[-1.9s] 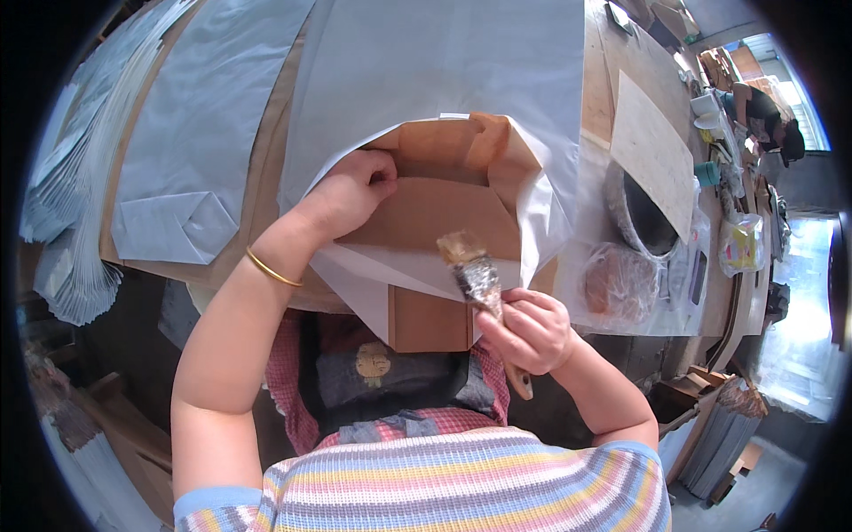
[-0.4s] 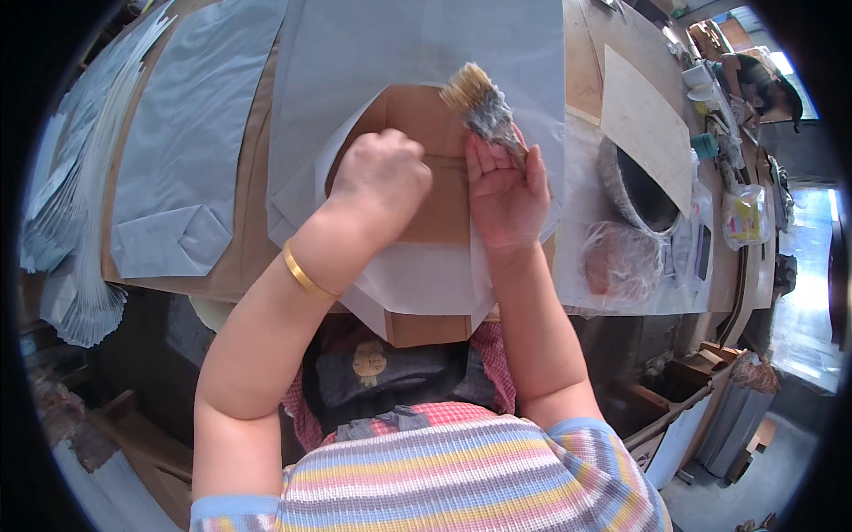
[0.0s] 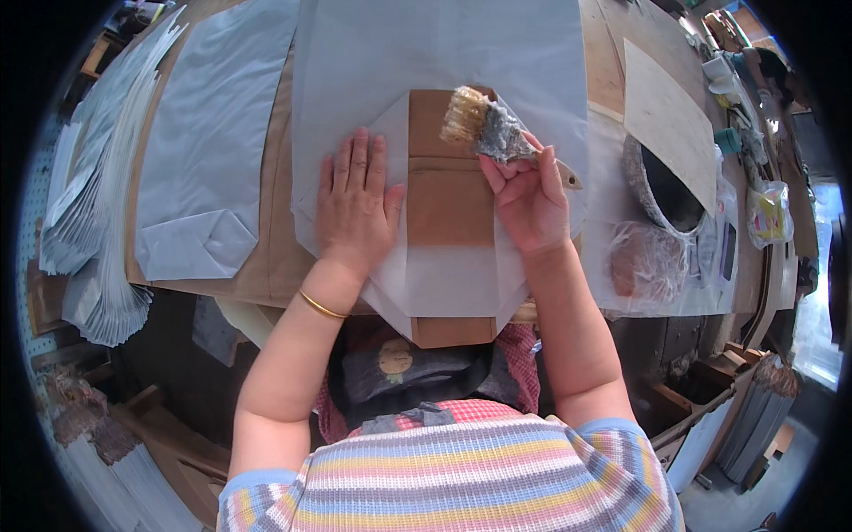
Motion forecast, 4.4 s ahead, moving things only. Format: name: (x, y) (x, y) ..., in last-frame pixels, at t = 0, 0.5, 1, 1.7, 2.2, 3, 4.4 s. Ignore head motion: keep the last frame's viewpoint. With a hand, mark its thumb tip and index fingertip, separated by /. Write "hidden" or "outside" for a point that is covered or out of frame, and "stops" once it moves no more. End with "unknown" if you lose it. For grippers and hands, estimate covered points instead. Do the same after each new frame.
glue brush with wooden handle: (506, 138) (545, 302) (500, 340) (514, 361) (596, 194) (422, 167) (666, 254)
white paper bag with brown lining: (437, 140) (445, 134) (442, 134) (440, 144) (442, 112) (437, 97) (449, 90)
left hand: (393, 189)/(376, 138) (403, 215)/(402, 156) (401, 207)/(400, 156) (390, 189)/(399, 161) (386, 194)/(396, 165) (395, 198)/(383, 172) (348, 167)/(350, 158)
right hand: (552, 149)/(522, 130) (539, 307)/(533, 292) (498, 352)/(490, 337) (510, 365)/(502, 346) (585, 193)/(578, 184) (420, 181)/(414, 165) (546, 172)/(545, 170)

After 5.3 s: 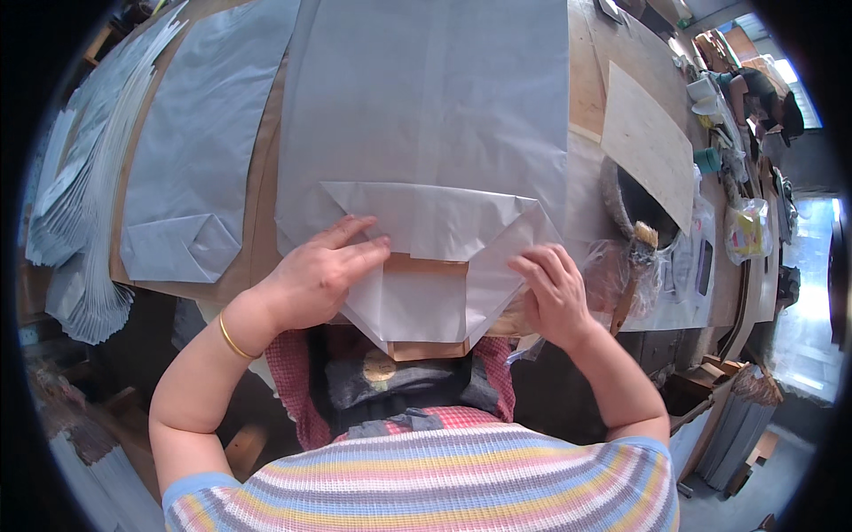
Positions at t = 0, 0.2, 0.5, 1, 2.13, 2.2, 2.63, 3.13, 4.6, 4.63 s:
white paper bag with brown lining: (426, 146) (425, 149) (426, 129) (425, 143) (415, 100) (426, 82) (189, 91) (201, 135) stops
white paper bag with brown lining: (427, 352) (427, 352) (427, 352) (427, 352) (427, 352) (427, 352) (427, 352) (409, 123) (416, 141) (417, 138)
left hand: (349, 276)/(379, 257) (353, 296)/(372, 275) (349, 273)/(342, 270) (377, 221)/(354, 218) (453, 252)/(463, 212) (456, 232)/(457, 199) (160, 214)/(161, 183) (189, 275)/(189, 232) (352, 270)/(339, 196) (343, 261)/(339, 190)
right hand: (525, 294)/(509, 254) (493, 315)/(488, 279) (506, 280)/(510, 270) (480, 235)/(499, 237) (509, 238)/(533, 183) (509, 240)/(517, 197) (474, 217)/(466, 207) (471, 230)/(466, 210) (468, 265)/(490, 197) (472, 259)/(486, 195)

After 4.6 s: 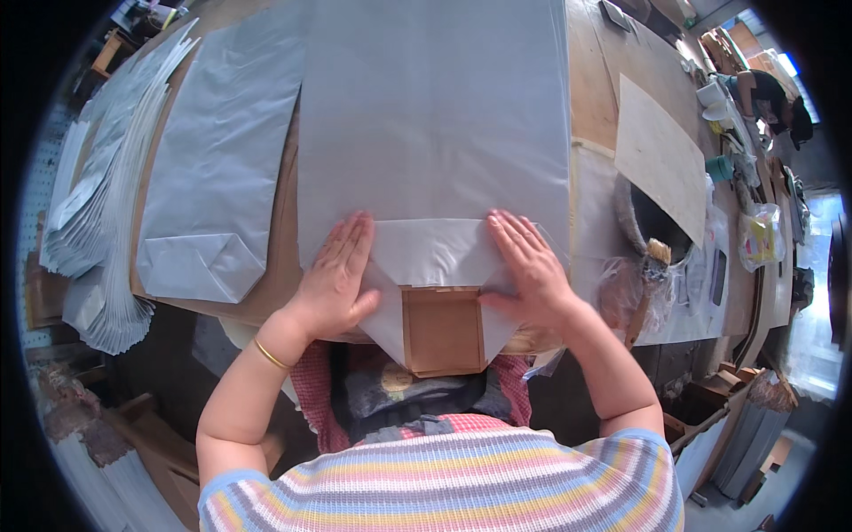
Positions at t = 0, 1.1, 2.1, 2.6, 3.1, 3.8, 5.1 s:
left hand: (364, 279)/(359, 211) (345, 199)/(380, 184) (377, 195)/(398, 173) (391, 199)/(389, 205) (418, 207)/(431, 197) (453, 201)/(457, 195) (344, 260)/(349, 238)
right hand: (489, 277)/(503, 215) (387, 224)/(399, 224) (462, 222)/(480, 193) (486, 214)/(490, 190) (520, 197)/(506, 182) (467, 217)/(473, 211) (535, 285)/(521, 229)

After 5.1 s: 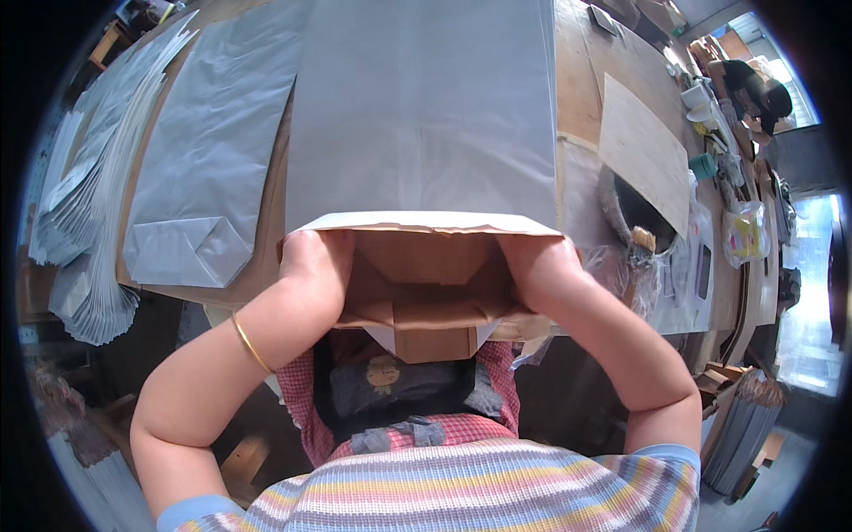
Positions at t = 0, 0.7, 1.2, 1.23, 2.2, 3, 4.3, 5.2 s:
glue brush with wooden handle: (638, 269) (638, 269) (638, 269) (638, 269) (667, 237) (544, 223) (492, 172) (473, 179)
white paper bag with brown lining: (423, 160) (419, 162) (431, 148) (431, 149) (443, 135) (416, 163) (419, 162) (430, 167)
left hand: (328, 251)/(333, 231) (351, 276)/(376, 246) (373, 256)/(364, 237) (373, 264)/(364, 237) (355, 287)/(354, 271) (364, 265)/(364, 253) (423, 256)/(420, 231) (369, 227)/(346, 170)
right hand: (517, 274)/(502, 219) (487, 309)/(485, 292) (582, 285)/(579, 254) (606, 289)/(603, 256) (677, 233)/(670, 230) (521, 225)/(516, 214) (531, 189)/(506, 167) (515, 188)/(486, 167)

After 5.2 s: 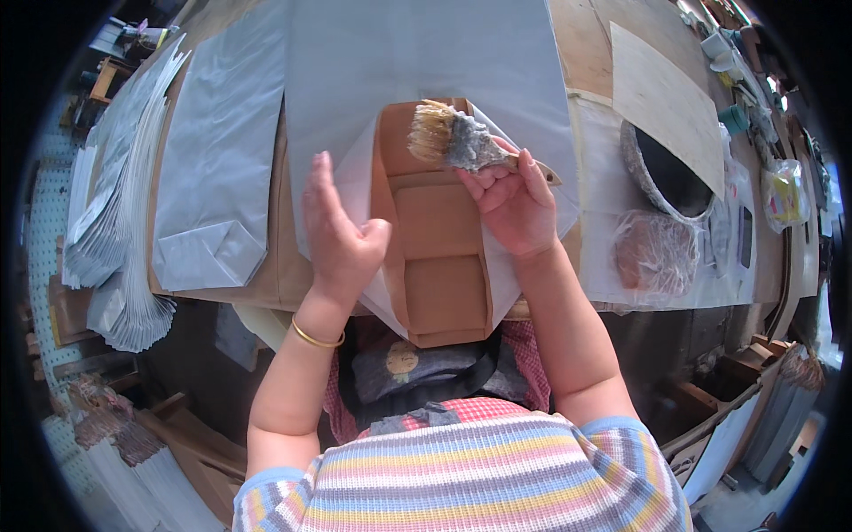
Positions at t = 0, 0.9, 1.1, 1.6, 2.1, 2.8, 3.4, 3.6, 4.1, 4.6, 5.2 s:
glue brush with wooden handle: (477, 146) (473, 157) (447, 218) (510, 249) (438, 226) (491, 128) (472, 153) (468, 235) (501, 337) (421, 317) (478, 352)
white paper bag with brown lining: (429, 140) (415, 120) (414, 121) (417, 131) (423, 146) (421, 142) (418, 149) (424, 147) (428, 146) (422, 143) (430, 154)
left hand: (376, 209)/(342, 155) (390, 224)/(389, 216) (398, 214)/(397, 207) (397, 197)/(392, 199) (396, 192)/(378, 185) (430, 213)/(430, 200) (400, 261)/(386, 205) (397, 229)/(387, 177) (399, 228)/(390, 174) (388, 205)/(392, 179) (385, 204)/(390, 177)
right hand: (527, 151)/(490, 132) (535, 164)/(488, 145) (462, 279)/(457, 250) (501, 250)/(495, 225) (429, 222)/(430, 222) (539, 144)/(505, 121) (519, 152)/(482, 137) (501, 223)/(479, 211) (505, 349)/(493, 333) (438, 329)/(415, 312) (486, 357)/(477, 339)

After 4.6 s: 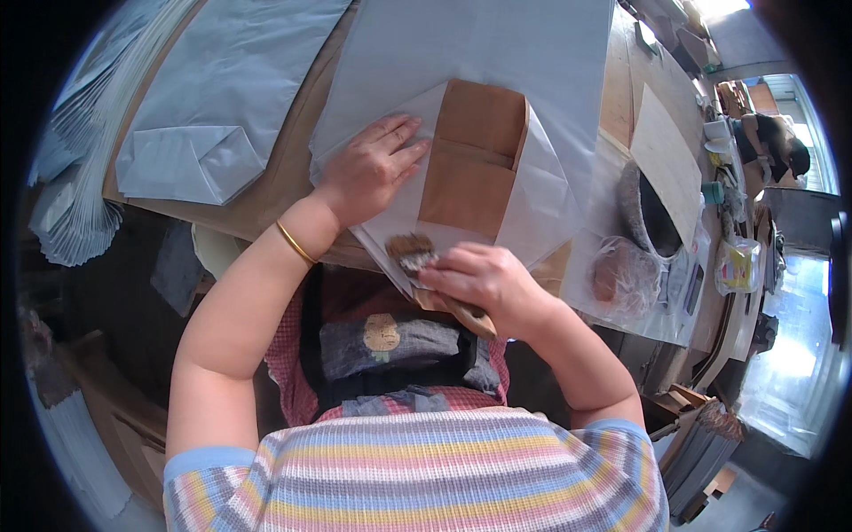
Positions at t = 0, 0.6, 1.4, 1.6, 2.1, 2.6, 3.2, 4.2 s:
glue brush with wooden handle: (437, 281) (485, 327) (528, 117) (444, 148) (522, 88) (645, 266) stops
white paper bag with brown lining: (466, 120) (468, 132) (469, 88) (472, 86) (475, 87) (479, 95) (469, 105) (469, 105)
left hand: (410, 166)/(422, 143) (407, 164)/(421, 140) (400, 175)/(406, 143) (406, 177)/(403, 147) (401, 176)/(396, 155) (379, 165)/(385, 144) (370, 157)/(377, 146) (375, 228)/(375, 217)
right hand: (442, 299)/(423, 277) (480, 337)/(477, 317) (508, 120)/(510, 107) (440, 160)/(435, 139) (507, 91)/(508, 93) (627, 293)/(631, 275) (537, 206)/(533, 184) (517, 253)/(524, 246)

